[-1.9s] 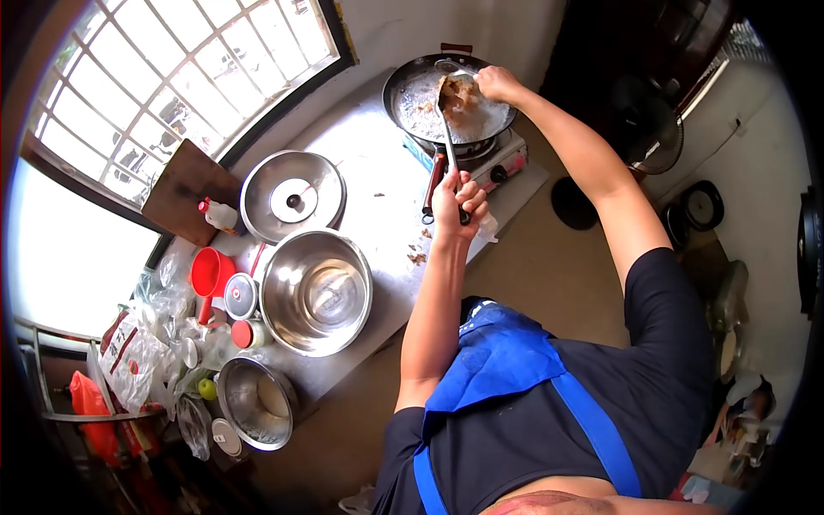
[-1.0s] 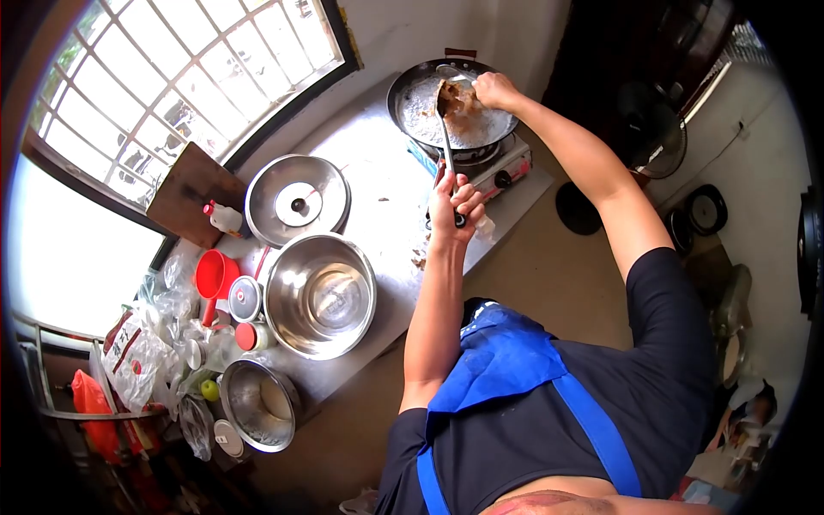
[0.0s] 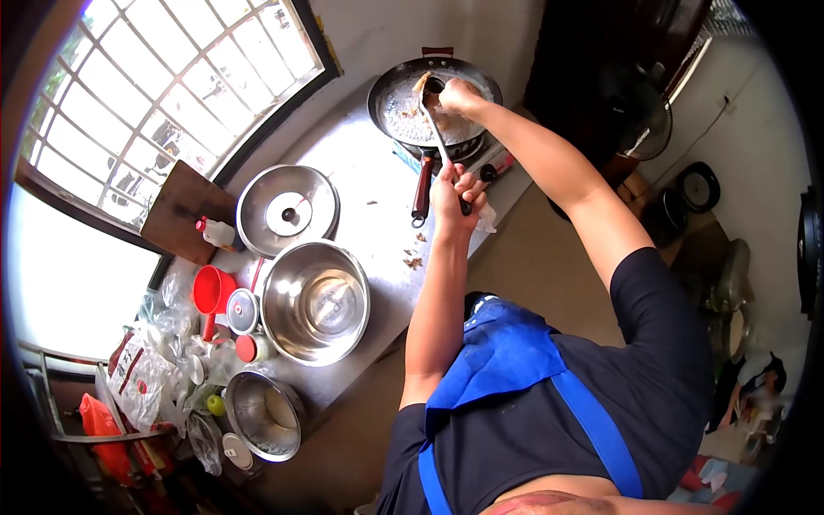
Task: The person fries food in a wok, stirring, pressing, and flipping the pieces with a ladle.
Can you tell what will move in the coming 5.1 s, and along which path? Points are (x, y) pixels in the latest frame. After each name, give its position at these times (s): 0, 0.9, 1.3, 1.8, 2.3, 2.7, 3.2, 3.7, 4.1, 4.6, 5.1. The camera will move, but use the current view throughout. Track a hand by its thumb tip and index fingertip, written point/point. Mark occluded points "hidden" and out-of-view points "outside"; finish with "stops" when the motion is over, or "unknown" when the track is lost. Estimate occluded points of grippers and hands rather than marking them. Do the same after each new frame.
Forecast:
metal spoon: (440, 88) (443, 66) (439, 95) (432, 88) (435, 86) (431, 94) (441, 97) (451, 97) (447, 98) (445, 102) (457, 75)
golden fried food pieces: (434, 100) (442, 95) (429, 109) (429, 106) (433, 107) (422, 89) (431, 80) (420, 81) (433, 85) (438, 101) (450, 98)
right hand: (446, 99)/(453, 103) (454, 70)/(458, 72) (448, 99)/(452, 98) (437, 90)/(442, 102) (443, 94)/(451, 96) (439, 105)/(445, 103) (453, 103)/(458, 109) (458, 103)/(461, 101) (453, 104)/(458, 100) (455, 110)/(458, 106) (464, 83)/(470, 88)

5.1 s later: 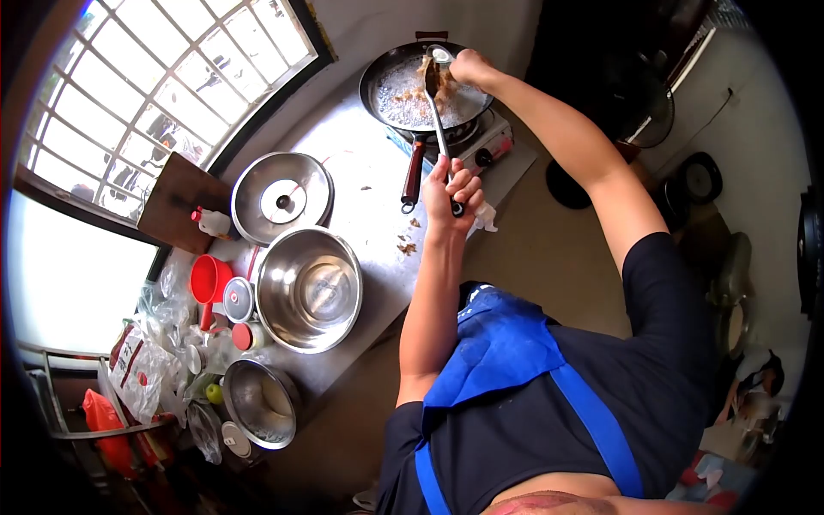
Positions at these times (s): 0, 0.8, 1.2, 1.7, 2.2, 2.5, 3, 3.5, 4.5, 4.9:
metal spoon: (449, 59) (445, 72) (449, 79) (447, 81) (436, 84) (450, 66) (449, 47) (452, 38) (427, 43) (425, 51)
golden fried food pieces: (442, 82) (437, 88) (439, 94) (432, 95) (431, 93) (433, 87) (436, 83) (428, 87) stops
left hand: (444, 155)/(456, 166) (435, 156)/(450, 166) (439, 155)/(453, 165) (432, 150)/(443, 163) (431, 152)/(444, 164) (429, 153)/(444, 164) (447, 160)/(456, 178) (449, 166)/(461, 184) (451, 170)/(447, 168) (457, 171)/(451, 169)
right hand: (457, 67)/(463, 72) (452, 77)/(459, 81) (457, 87)/(463, 89) (459, 91)/(462, 88) (447, 97)/(449, 93) (461, 77)/(463, 75) (477, 47)/(478, 48) (469, 42)/(477, 45) (444, 38)/(443, 39) (440, 38)/(441, 40)

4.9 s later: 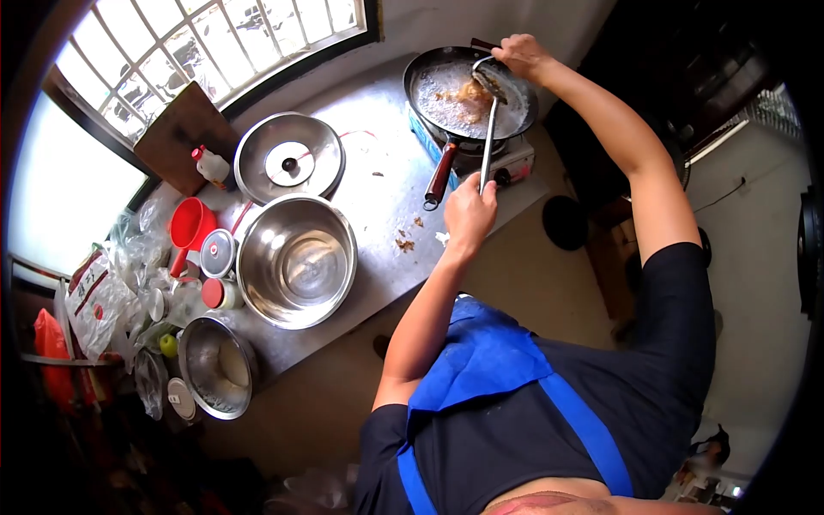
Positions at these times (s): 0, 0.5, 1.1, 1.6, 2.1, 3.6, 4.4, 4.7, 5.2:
long metal spatula with black grip: (488, 145) (483, 149) (487, 147) (492, 143) (492, 143) (470, 144) stops
metal spoon: (485, 59) (480, 53) (472, 54) (476, 61) (490, 70) (488, 84) (487, 88) (484, 98) (489, 98)
left hand: (490, 183)/(482, 179) (486, 188)/(478, 185) (485, 190)/(478, 186) (490, 189)/(482, 186) (489, 185)/(483, 185) (467, 166)/(479, 185) (469, 170)/(481, 185) stops
right hand: (504, 52)/(504, 54) (499, 50)/(498, 47) (484, 42)/(493, 42) (485, 42)/(487, 46) (495, 52)/(499, 54) (493, 95)/(490, 106) (495, 101)/(495, 105) (490, 107)/(492, 115) (494, 109)/(495, 113)

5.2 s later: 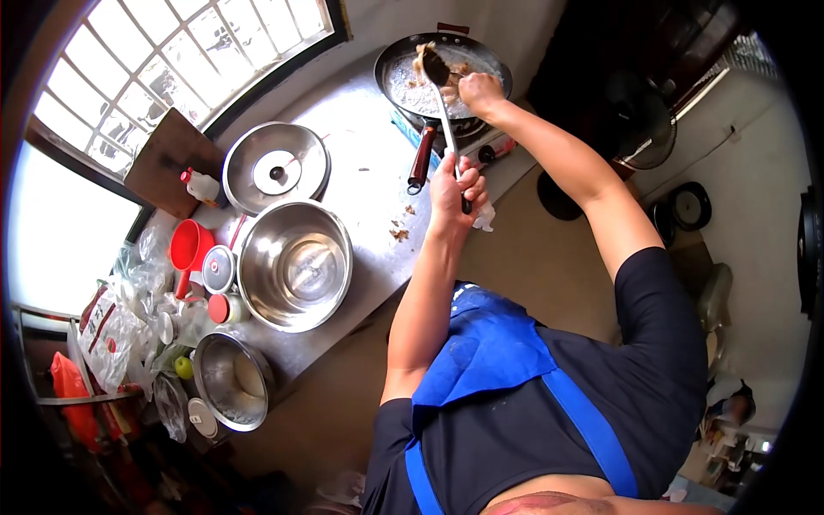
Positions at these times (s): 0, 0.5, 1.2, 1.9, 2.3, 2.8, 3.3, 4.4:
long metal spatula with black grip: (447, 127) (454, 124) (443, 132) (433, 142) (436, 147) (432, 146) (432, 151) (448, 136)
metal spoon: (460, 77) (472, 52) (470, 74) (456, 76) (458, 89) (461, 90) (454, 75) (466, 64)
right hand: (466, 87)/(468, 91) (483, 59)/(485, 65) (482, 79)/(485, 79) (472, 69)/(475, 70) (469, 80)/(469, 79) (472, 82)/(475, 84) (465, 71)/(467, 69) (481, 66)/(481, 67)

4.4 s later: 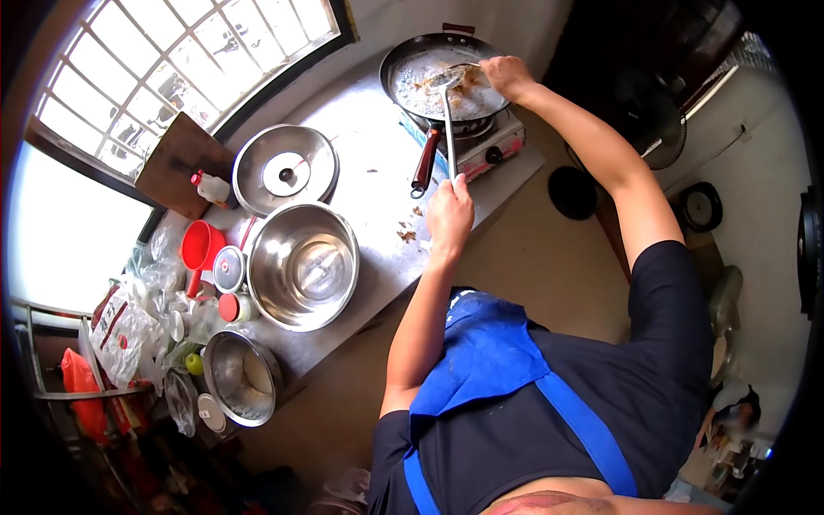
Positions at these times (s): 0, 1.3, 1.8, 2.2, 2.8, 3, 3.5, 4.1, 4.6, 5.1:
long metal spatula with black grip: (451, 139) (416, 144) (402, 133) (397, 122) (391, 116) (379, 103) (400, 101) (414, 115) (416, 117) (408, 109)
metal spoon: (470, 66) (475, 85) (461, 106) (454, 97) (448, 105) (449, 105) (482, 82) (481, 80) (501, 85) (494, 110)
left hand: (460, 177)/(456, 194) (404, 181)/(390, 176) (386, 157)/(376, 156) (379, 141)/(369, 153) (373, 128)/(366, 129) (362, 118)/(354, 123) (383, 113)/(394, 127) (406, 132)/(416, 145) (413, 137)/(406, 142) (406, 134)/(401, 138)
right hand: (485, 67)/(485, 68) (488, 82)/(492, 87) (472, 102)/(476, 104) (470, 93)/(470, 97) (456, 98)/(452, 92) (459, 103)/(454, 96) (497, 85)/(496, 86) (493, 81)/(493, 85) (514, 97)/(514, 104) (508, 112)/(512, 115)

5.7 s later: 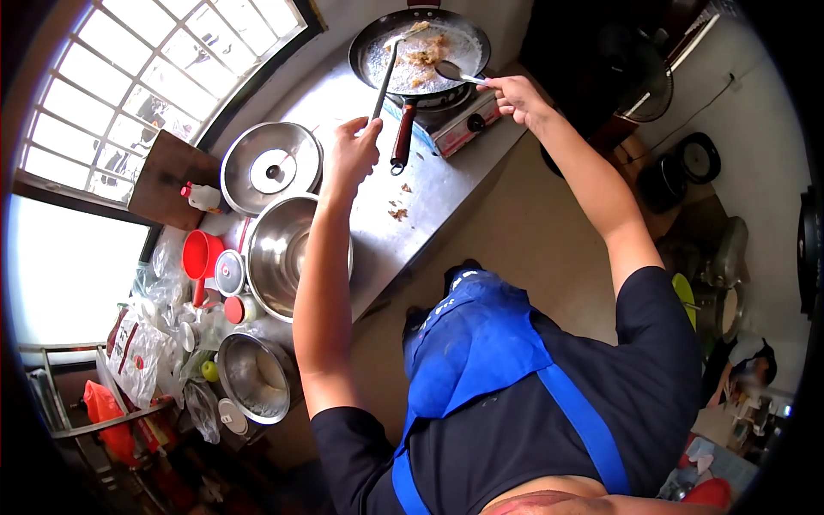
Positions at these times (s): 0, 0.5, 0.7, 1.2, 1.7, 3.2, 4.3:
long metal spatula with black grip: (382, 93) (375, 116) (364, 114) (389, 95) (404, 120) (445, 63) (496, 66)
metal spoon: (469, 79) (477, 142) (455, 194) (420, 178) (428, 177) (400, 177) (400, 177)
left hand: (380, 120)/(380, 131) (373, 137)/(366, 142) (362, 140)/(352, 142) (380, 135)/(383, 134) (405, 124)/(405, 135) (447, 258)/(447, 260) (400, 332)/(403, 335)
right hand: (489, 80)/(482, 88) (505, 149)/(498, 159) (482, 199)/(473, 206) (423, 190)/(422, 176) (435, 178)/(436, 172) (475, 82)/(472, 87) (528, 73)/(520, 65)

